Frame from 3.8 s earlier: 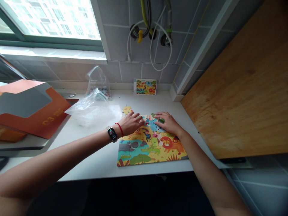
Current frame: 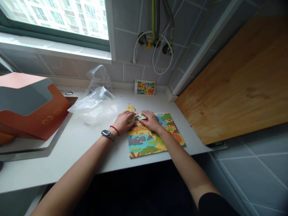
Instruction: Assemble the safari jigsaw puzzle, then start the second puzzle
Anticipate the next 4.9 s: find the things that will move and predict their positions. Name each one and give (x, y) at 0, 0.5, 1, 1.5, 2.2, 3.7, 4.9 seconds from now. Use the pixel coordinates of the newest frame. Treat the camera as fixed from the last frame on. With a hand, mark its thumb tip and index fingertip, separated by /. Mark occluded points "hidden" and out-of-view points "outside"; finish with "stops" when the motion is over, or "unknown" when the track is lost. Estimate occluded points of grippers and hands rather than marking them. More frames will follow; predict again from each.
green jigsaw piece: (142, 117) (151, 114) (143, 126) (138, 118) (135, 118) stops
left hand: (136, 122)/(136, 116) (138, 120)/(139, 116) (142, 123)/(142, 122) (141, 122)/(139, 123) (133, 122)/(136, 117) (137, 125)/(140, 123) (132, 117)/(132, 112)
right hand: (140, 120)/(140, 112) (146, 114)/(147, 109) (143, 120)/(142, 118) (146, 119)/(143, 113) (141, 121)/(140, 118) (143, 119)/(141, 116) (143, 119)/(141, 117)

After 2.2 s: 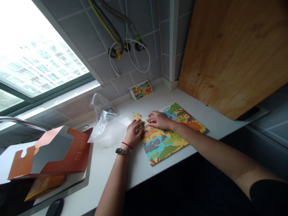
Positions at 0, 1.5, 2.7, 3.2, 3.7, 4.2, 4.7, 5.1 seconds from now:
yellow jigsaw piece: (137, 116) (137, 116) (135, 117) (133, 116) (149, 117) (160, 112) (173, 123) (172, 125)
left hand: (142, 128)/(143, 122) (146, 130)/(149, 127) (140, 124)/(138, 120) (138, 124)/(136, 118) (151, 129)/(153, 122) (147, 127)/(149, 124) (149, 128)/(151, 126) (149, 127)/(150, 126)
right hand: (149, 125)/(146, 122) (151, 121)/(147, 119) (150, 122)/(148, 120) (151, 122)/(148, 120) (151, 112)/(149, 109) (159, 109)/(157, 106) (173, 126)/(170, 121) (174, 124)/(172, 121)

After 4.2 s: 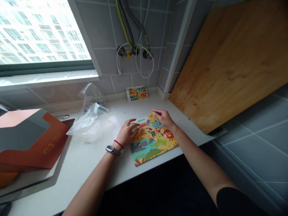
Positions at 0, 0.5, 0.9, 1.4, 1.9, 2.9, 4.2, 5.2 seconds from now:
yellow jigsaw piece: (152, 116) (162, 129) (161, 131) stops
left hand: (138, 128)/(140, 126) (140, 129)/(141, 129) (140, 129)/(141, 128) (137, 127)/(138, 126) (135, 126)/(134, 121) (123, 124)/(128, 121) (126, 123)/(127, 123) (128, 124)/(129, 124)
right hand: (153, 114)/(151, 111) (161, 131)/(160, 126) (163, 130)/(161, 127) (161, 132)/(160, 127) (162, 134)/(156, 133) (171, 146)/(170, 133) (176, 145)/(176, 137) (182, 119)/(181, 122)

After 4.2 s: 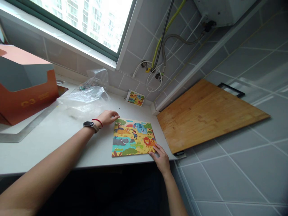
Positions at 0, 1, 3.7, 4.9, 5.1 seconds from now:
small clear plastic bag: (98, 79) (98, 79) (104, 81) (156, 109) (152, 107)
bunch of dark jigsaw pieces: hidden hidden (108, 92) (161, 113) (155, 108)
left hand: (119, 117)/(118, 118) (120, 118)/(119, 119) (110, 83)/(109, 79) unknown
right hand: (151, 152)/(152, 146) (162, 134)/(159, 137) (159, 128)/(156, 129) (165, 121)/(159, 119) (163, 115)/(156, 115)

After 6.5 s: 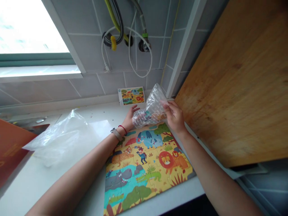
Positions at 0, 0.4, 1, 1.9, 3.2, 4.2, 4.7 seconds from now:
small clear plastic bag: (152, 109) (158, 104) (170, 105) (158, 103) (97, 104) (91, 104) (91, 104)
bunch of dark jigsaw pieces: (146, 118) (148, 115) (152, 121) (148, 123) stops
folded puzzle picture leaflet: (131, 96) (131, 96) (131, 96) (131, 96) (131, 96) (132, 96) (145, 104)
left hand: (144, 116)/(138, 106) (148, 124)/(141, 105) (145, 125)/(146, 110) (148, 111)/(143, 104) (109, 112)/(113, 109) (125, 104)/(124, 102) (132, 99)/(134, 101)
right hand: (166, 104)/(160, 102) (173, 100)/(167, 97) (192, 97)/(189, 89) unknown

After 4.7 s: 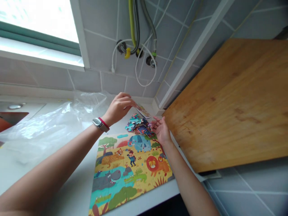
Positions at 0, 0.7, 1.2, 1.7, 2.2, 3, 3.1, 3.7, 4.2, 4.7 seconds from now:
folded puzzle picture leaflet: (142, 110) (144, 119) (147, 118) (146, 120) (144, 121) (145, 112) (143, 112) (152, 109) (151, 112) (140, 115)
left hand: (134, 105)/(135, 107) (132, 105)/(133, 107) (136, 107)/(138, 99) (131, 113)/(138, 99) (127, 113)/(132, 114) (133, 101)/(133, 109) (131, 96)/(133, 109) (138, 110)/(134, 115) (138, 107)/(132, 110) (128, 113)/(124, 109)
right hand: (162, 116)/(153, 118) (154, 128)/(150, 123) (155, 125)/(154, 121) (153, 126)/(152, 121) (156, 119)/(151, 122) (154, 127)/(151, 125) (155, 126)/(153, 126) (168, 121)/(160, 123) (169, 117)/(164, 120) (159, 121)/(158, 120)

